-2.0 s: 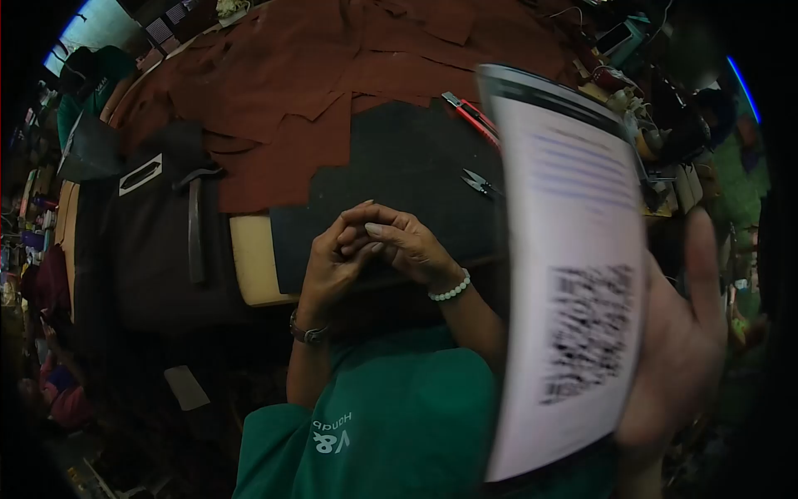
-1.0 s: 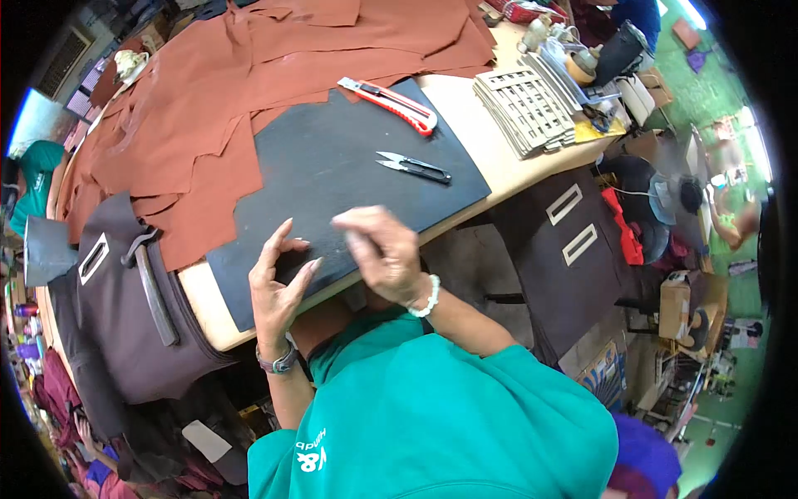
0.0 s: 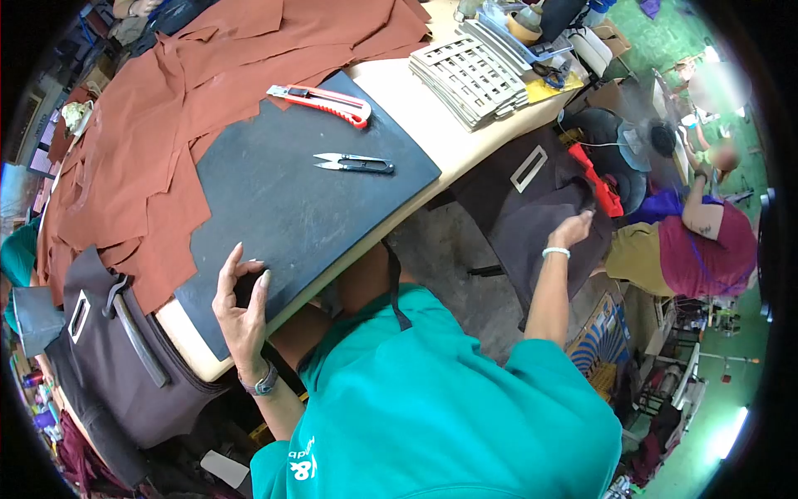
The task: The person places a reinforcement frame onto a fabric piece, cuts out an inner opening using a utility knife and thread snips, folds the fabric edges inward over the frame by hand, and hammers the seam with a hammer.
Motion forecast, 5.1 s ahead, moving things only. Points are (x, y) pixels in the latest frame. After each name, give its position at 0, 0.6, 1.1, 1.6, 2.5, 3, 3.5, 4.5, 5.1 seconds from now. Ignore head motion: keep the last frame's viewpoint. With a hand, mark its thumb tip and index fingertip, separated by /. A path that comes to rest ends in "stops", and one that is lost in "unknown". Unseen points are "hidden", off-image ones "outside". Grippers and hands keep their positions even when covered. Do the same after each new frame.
dark fabric piece with reinforcement frame: (549, 243) (546, 224) (525, 152) (253, 246) (193, 344) (193, 344) (189, 285) (232, 264) (222, 269)
left hand: (265, 277)/(240, 244) (314, 265)/(292, 236) (492, 251)/(455, 158) (250, 221)/(259, 202) (181, 404)/(169, 389) (166, 448)/(158, 447) (119, 372)/(118, 376) (308, 291)/(257, 253) (264, 252)/(222, 219)
right hand: (589, 210)/(588, 208) (566, 187)/(561, 185) (544, 206)/(516, 165) (279, 186)/(227, 129) (180, 263)/(179, 253) (216, 279)/(223, 271) (245, 188)/(241, 147) (348, 215)/(338, 170) (355, 167)/(358, 152)

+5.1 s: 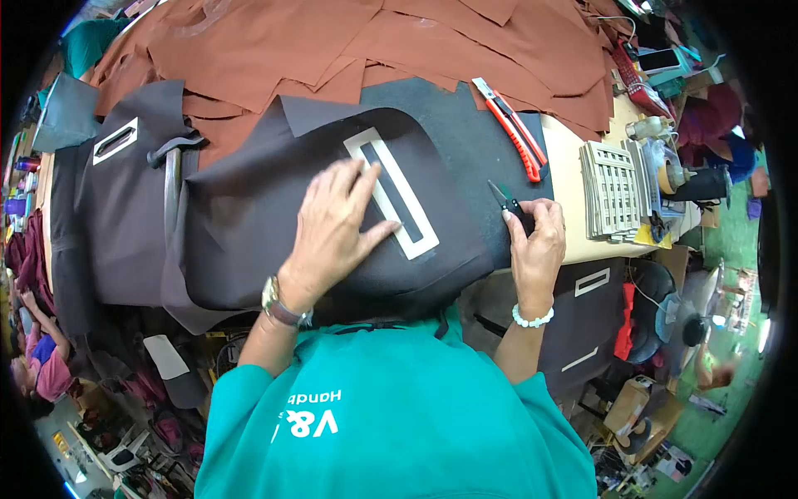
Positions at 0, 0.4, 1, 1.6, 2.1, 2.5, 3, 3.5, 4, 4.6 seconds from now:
dark fabric piece with reinforcement frame: (324, 206) (334, 219) (335, 196) (343, 193) (342, 217) (302, 219) (287, 202) stops
red utility knife: (511, 128) (511, 128) (511, 128) (511, 128) (511, 128) (506, 121) (424, 181) (397, 182) (387, 161) (401, 190)
black thread snips: (510, 206) (394, 246) (463, 222) (466, 221) (467, 235) stops
pile of rust-brown fabric pieces: (362, 50) (362, 50) (362, 50) (377, 17) (323, 40) stops
left hand: (394, 230)/(375, 170) (397, 199)/(369, 113) (307, 67)/(292, 53) (335, 26)/(333, 20) (364, 85)/(355, 52) (398, 192)/(362, 118) (397, 216)/(343, 122) (398, 219)/(343, 124) (393, 215)/(339, 121) unknown
right hand: (512, 213)/(522, 203) (424, 243)/(417, 231) (480, 225)/(478, 214) (480, 221)/(480, 210) (495, 200)/(515, 170) (515, 149)/(532, 124) (434, 204)/(432, 165) (412, 212)/(401, 169) (399, 179)/(392, 149) (413, 207)/(401, 177)

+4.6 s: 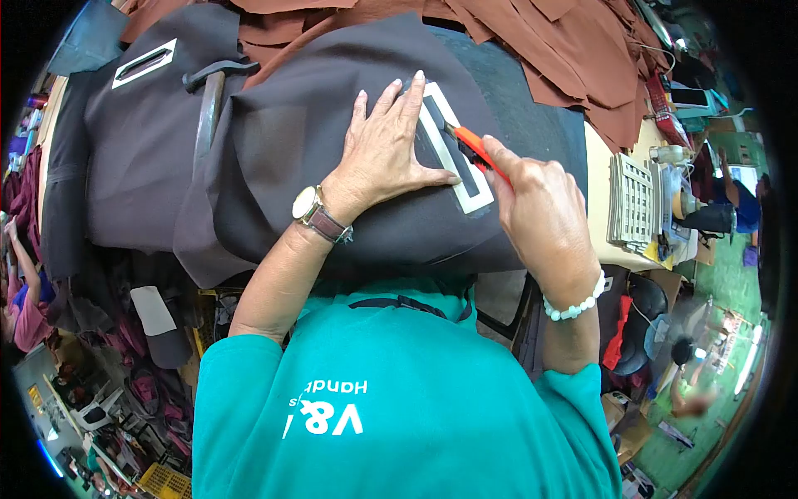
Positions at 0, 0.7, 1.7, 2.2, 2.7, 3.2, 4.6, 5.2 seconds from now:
dark fabric piece with reinforcement frame: (351, 148) (358, 150) (383, 175) (382, 196) (409, 197) (440, 194) (447, 201) (453, 204)
red utility knife: (480, 152) (513, 225) (568, 150) stops
black thread snips: (540, 207) (540, 207) (520, 202) (478, 176) (473, 186) (501, 196) (493, 213) (492, 206)
right hand: (494, 169)/(485, 139) (528, 254)/(529, 218) (522, 212)/(527, 201) (480, 151)/(465, 140) (489, 174)/(468, 165) (514, 183)/(505, 180) (506, 199)/(501, 198) (503, 198)/(504, 195)

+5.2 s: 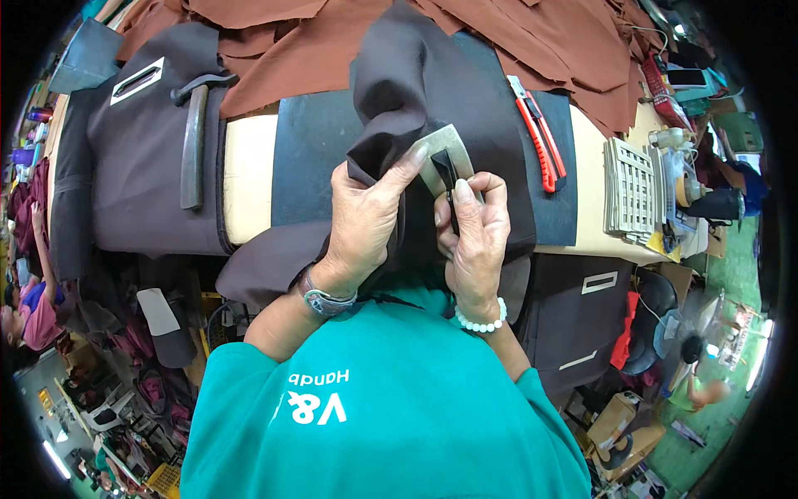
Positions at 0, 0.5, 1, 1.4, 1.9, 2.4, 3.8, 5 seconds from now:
dark fabric piece with reinforcement frame: (405, 193) (406, 184) (402, 213) (394, 203) (347, 212) (126, 150) (308, 132) (318, 126)
black thread snips: (450, 193) (511, 203) (457, 194) (498, 113) (470, 219) (542, 188) (444, 187) (449, 183)
left hand: (421, 157)/(415, 131) (408, 135)/(412, 116) (421, 161)/(437, 138) (402, 139)/(413, 115) (363, 164)/(431, 99) unknown
right hand: (465, 185)/(468, 183) (470, 192)/(483, 167) (473, 172)/(455, 153) (466, 123)/(464, 103) (474, 210)/(458, 188) (564, 175)/(539, 147) (460, 167)/(453, 169) (469, 169)/(466, 167)

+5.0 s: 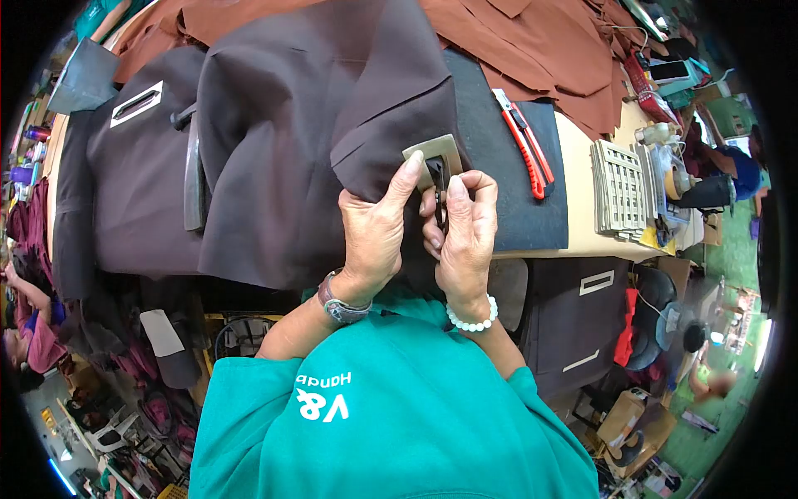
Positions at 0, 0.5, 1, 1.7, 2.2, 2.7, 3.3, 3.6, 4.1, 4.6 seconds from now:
black thread snips: (441, 197) (452, 199) (497, 195) (501, 202) (505, 209) stops
left hand: (414, 155)/(422, 160) (428, 163)/(431, 147) (419, 152)/(425, 141) (420, 168)/(431, 158) (354, 158)/(348, 137) (412, 208)/(420, 192) (385, 208)/(388, 197) (383, 208)/(387, 197) (377, 206)/(372, 193) (342, 205)/(330, 186)
right hand: (459, 183)/(456, 181) (469, 186)/(470, 185) (484, 186)/(488, 163) (442, 139)/(442, 124) (449, 216)/(462, 166) (450, 209)/(442, 163) (463, 218)/(463, 195) (451, 202)/(462, 163) (454, 210)/(484, 163) (387, 189)/(403, 133)

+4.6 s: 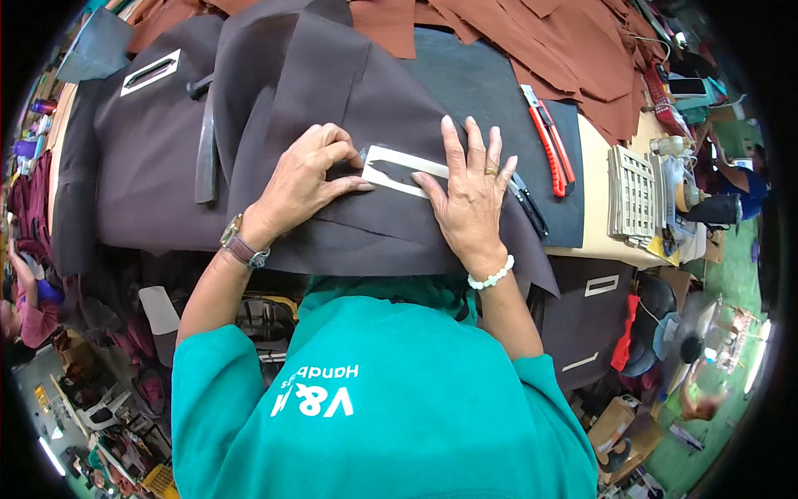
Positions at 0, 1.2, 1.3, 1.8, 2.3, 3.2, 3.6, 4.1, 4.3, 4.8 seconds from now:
dark fabric piece with reinforcement frame: (355, 131) (252, 77) (224, 76) (377, 78) (388, 99) (385, 106) (374, 104) (372, 116) (365, 124) (363, 112)
left hand: (367, 185)/(356, 165) (409, 121)/(338, 57) (402, 78)/(329, 12) (399, 153)/(415, 135) (415, 185)/(427, 169) (414, 195)/(419, 184) (395, 202)/(390, 193) (363, 215)/(354, 204) (355, 218)/(346, 204) (274, 218)/(239, 188)
right hand: (414, 173)/(436, 118) outside outside (573, 115)/(577, 107) (579, 140)/(591, 125) (478, 180)/(480, 168) (441, 173)/(453, 119) (403, 189)/(409, 135) (390, 194)/(392, 143) (519, 125)/(525, 88)

